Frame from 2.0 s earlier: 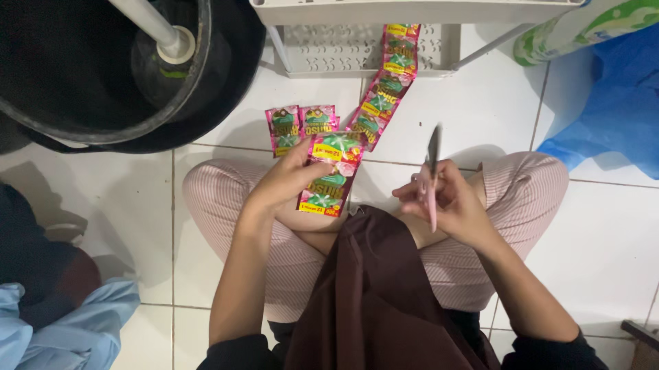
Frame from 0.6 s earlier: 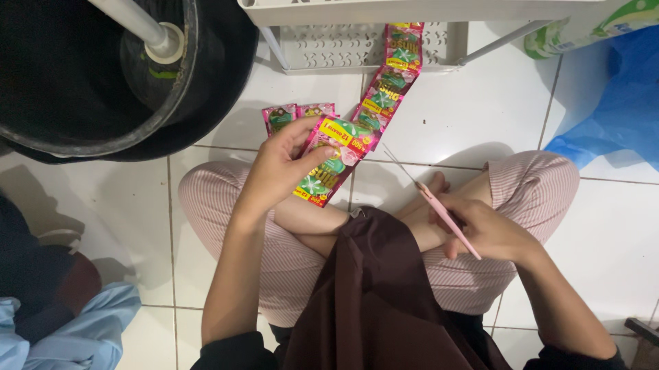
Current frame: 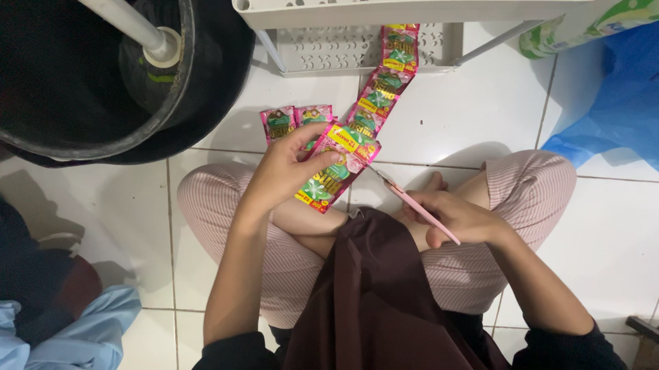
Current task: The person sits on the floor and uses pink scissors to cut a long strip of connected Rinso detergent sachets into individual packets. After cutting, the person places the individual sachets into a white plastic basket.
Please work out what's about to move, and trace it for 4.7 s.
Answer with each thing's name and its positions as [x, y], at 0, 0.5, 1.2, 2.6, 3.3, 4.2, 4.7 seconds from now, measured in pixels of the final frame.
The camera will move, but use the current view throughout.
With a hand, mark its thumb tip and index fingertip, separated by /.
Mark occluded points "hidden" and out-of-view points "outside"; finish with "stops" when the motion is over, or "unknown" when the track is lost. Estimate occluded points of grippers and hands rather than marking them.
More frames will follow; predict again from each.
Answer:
long strip of Rinso sachets: [378, 99] [379, 97] [376, 96] [370, 93] stops
pink Rinso sachet: [327, 181] [334, 188] [336, 193] [342, 189] [345, 193] [351, 201] [355, 206]
left hand: [339, 155]/[338, 128] [346, 162]/[344, 131] [351, 168]/[349, 133] [358, 171]/[355, 126] [363, 175]/[365, 130] [367, 185]/[368, 137] [373, 193]/[375, 144]
right hand: [440, 244]/[416, 219] [443, 247]/[414, 218] [452, 238]/[422, 220] [432, 251]/[428, 218] [441, 246]/[415, 217] [431, 254]/[418, 217] [434, 252]/[404, 207]

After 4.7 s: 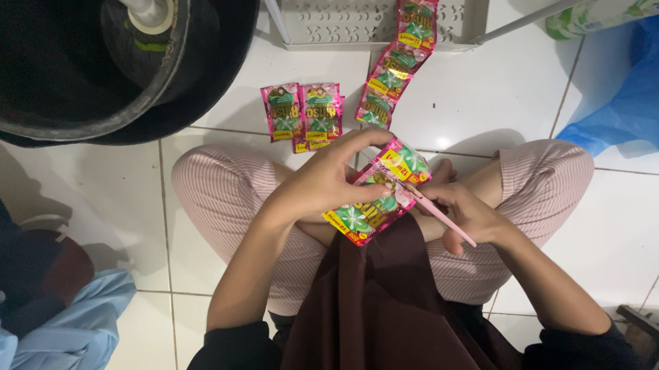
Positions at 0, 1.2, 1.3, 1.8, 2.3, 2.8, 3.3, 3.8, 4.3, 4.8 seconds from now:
pink scissors: [423, 199] [424, 195] [425, 196] [422, 197] [420, 195] [417, 191] [412, 189] [406, 184] [445, 143] [445, 138]
long strip of Rinso sachets: [389, 82] [390, 80] [391, 82] [392, 80] [392, 80] [393, 79] [392, 79] [399, 72] [399, 72] [409, 74]
pink Rinso sachet: [368, 208] [370, 210] [371, 213] [375, 214] [372, 217] [369, 217] [364, 217] [363, 220] [314, 121] [312, 118]
left hand: [388, 195]/[392, 141] [393, 198]/[398, 144] [394, 201]/[397, 144] [393, 204]/[395, 150] [394, 206]/[393, 150] [392, 206]/[395, 150] [387, 207]/[386, 145] [387, 214]/[412, 149] [361, 119]/[328, 96] [391, 149]/[362, 111]
right hand: [445, 255]/[413, 204] [450, 251]/[418, 204] [434, 233]/[417, 200] [429, 234]/[409, 197] [437, 231]/[412, 204] [453, 234]/[411, 197] [424, 215]/[410, 195] [440, 227]/[417, 207] [492, 197]/[426, 149] [485, 189]/[431, 162]

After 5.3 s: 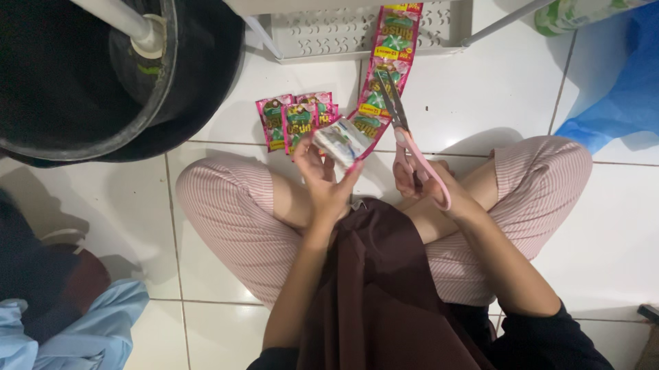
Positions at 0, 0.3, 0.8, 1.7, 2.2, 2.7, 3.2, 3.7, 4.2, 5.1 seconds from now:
pink scissors: [408, 142] [402, 133] [414, 100] [407, 187] [403, 186] [400, 188] [403, 196] [406, 199] [408, 201] [402, 202]
long strip of Rinso sachets: [383, 87] [372, 87] [366, 81] [347, 88] [352, 88] [356, 90] stops
pink Rinso sachet: [341, 143] [330, 150] [344, 152] [304, 185] [319, 187] [329, 196] [330, 200] [330, 203] [330, 202] [328, 208]
left hand: [359, 165]/[311, 136] [341, 175]/[296, 142] [337, 185]/[305, 149] [311, 159]/[311, 133] [328, 166]/[327, 135] [343, 180]/[341, 145] [344, 185]/[341, 146] [343, 186]/[340, 150] [344, 188]/[343, 152] [349, 195]/[346, 152]
right hand: [429, 182]/[413, 182] [405, 170]/[392, 176] [372, 156]/[390, 151] [443, 225]/[423, 216] [428, 226]/[414, 209] [443, 227]/[396, 203] [448, 229]/[397, 202] [455, 234]/[403, 212] [458, 236]/[405, 215] [432, 247]/[402, 209]

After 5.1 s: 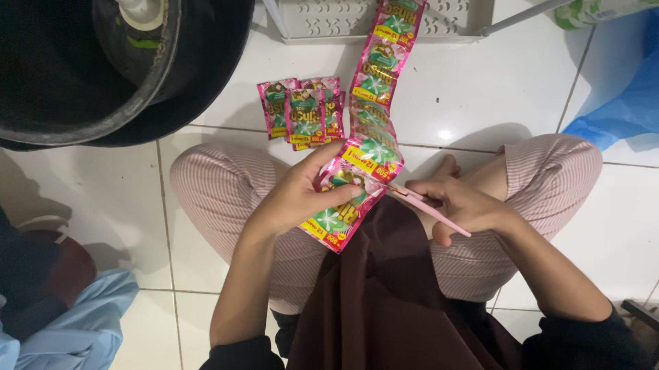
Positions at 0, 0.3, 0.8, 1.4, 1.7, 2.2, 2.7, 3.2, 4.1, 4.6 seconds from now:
pink scissors: [410, 199] [412, 201] [412, 199] [413, 194] [412, 192] [409, 191] [408, 189] [407, 186] [402, 183] [400, 179]
pink Rinso sachet: [341, 211] [343, 215] [347, 216] stops
left hand: [359, 193]/[356, 145] [362, 197]/[359, 151] [368, 201]/[363, 149] [371, 199]/[369, 152] [374, 200]/[369, 150] [377, 199]/[375, 150] [376, 200]/[375, 148] [377, 201]/[378, 149] [377, 200]/[376, 144] [373, 203]/[373, 143]
right hand: [441, 249]/[408, 205] [444, 256]/[412, 207] [448, 247]/[402, 203] [452, 235]/[401, 201] [452, 232]/[405, 203] [434, 233]/[402, 201] [422, 224]/[396, 191] [422, 224]/[397, 191] [405, 204]/[391, 189] [419, 220]/[401, 191]

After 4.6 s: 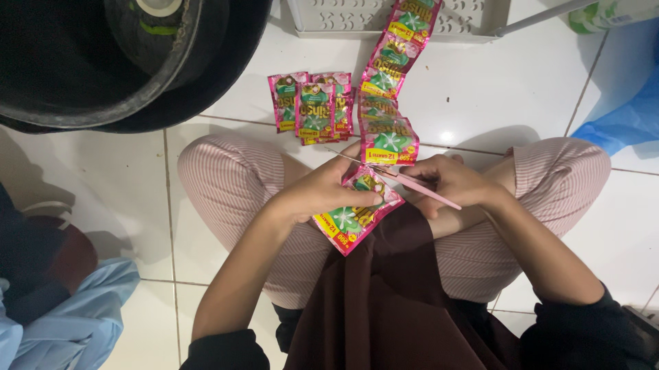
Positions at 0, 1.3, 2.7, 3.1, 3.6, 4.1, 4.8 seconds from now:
pink scissors: [405, 180] [430, 126] [429, 167] [440, 186] [424, 188] stops
long strip of Rinso sachets: [384, 79] [398, 54] [394, 78] [360, 78] [390, 77] stops
pink Rinso sachet: [356, 213] [280, 118] stops
left hand: [379, 202]/[380, 143] [373, 134]/[347, 110] [372, 151]/[374, 137] [324, 139]/[325, 112] [350, 166]/[350, 133] [354, 171]/[357, 137] [360, 175]/[360, 141]
right hand: [422, 222]/[405, 192] [446, 165]/[430, 164] [428, 202]/[429, 185] [452, 228]/[450, 200] [440, 233]/[433, 206] [445, 229]/[429, 210] [448, 226]/[417, 199]

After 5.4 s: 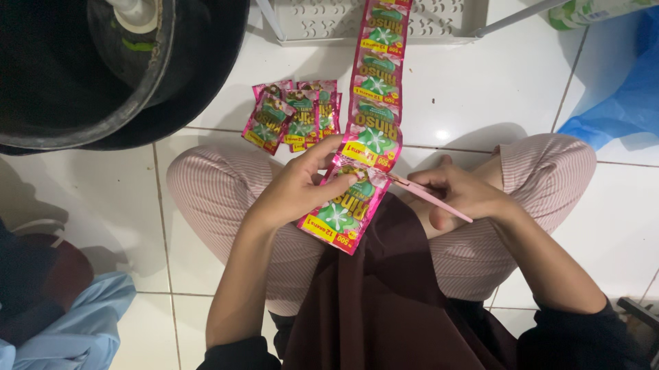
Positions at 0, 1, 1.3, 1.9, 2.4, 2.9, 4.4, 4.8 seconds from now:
pink scissors: [414, 189] [417, 188] [415, 187] [415, 185] [413, 183] [408, 180] [400, 177] [399, 175]
left hand: [354, 182]/[356, 144] [368, 190]/[376, 147] [371, 189]/[377, 145] [374, 193]/[383, 151] [372, 194]/[381, 153] [373, 192]/[380, 154] [369, 192]/[382, 156] [370, 194]/[379, 151]
right hand: [436, 228]/[407, 193] [456, 232]/[408, 192] [454, 228]/[406, 193] [454, 236]/[399, 190] [449, 230]/[402, 190] [437, 225]/[398, 187] [428, 220]/[385, 181] [423, 217]/[390, 180]

